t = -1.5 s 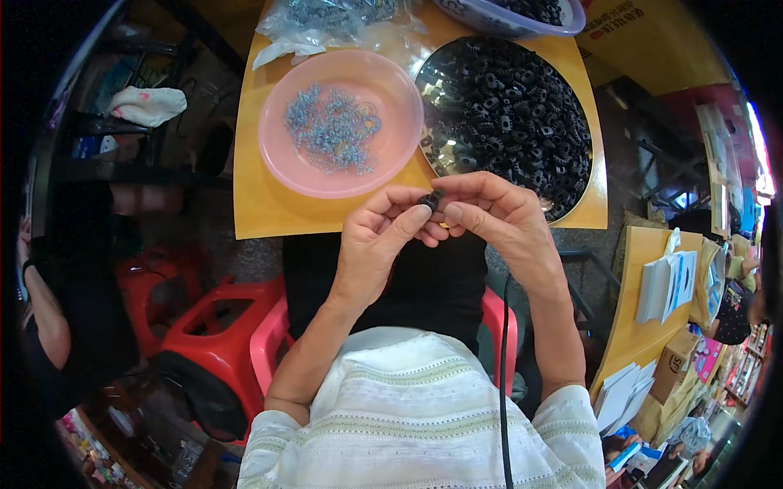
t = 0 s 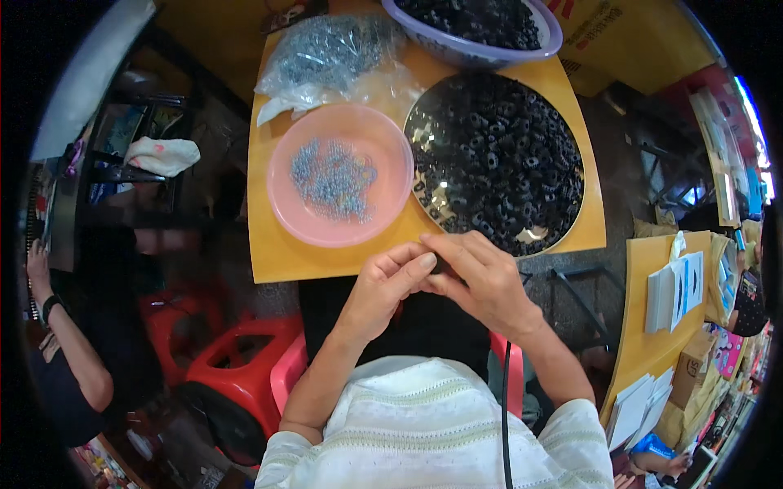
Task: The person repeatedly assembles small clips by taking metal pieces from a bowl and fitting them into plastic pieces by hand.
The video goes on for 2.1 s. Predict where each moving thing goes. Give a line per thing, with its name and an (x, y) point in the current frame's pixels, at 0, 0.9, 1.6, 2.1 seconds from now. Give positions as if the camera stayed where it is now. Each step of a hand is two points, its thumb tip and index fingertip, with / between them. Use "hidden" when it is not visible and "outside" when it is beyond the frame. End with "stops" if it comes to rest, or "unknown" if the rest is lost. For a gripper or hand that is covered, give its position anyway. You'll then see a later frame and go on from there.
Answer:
left hand: (424, 258)/(440, 260) (426, 262)/(441, 257) (451, 277)/(463, 272) (401, 253)/(416, 238)
right hand: (438, 275)/(434, 238) (502, 32)/(499, 16) (447, 160)/(444, 147) (457, 187)/(448, 160)

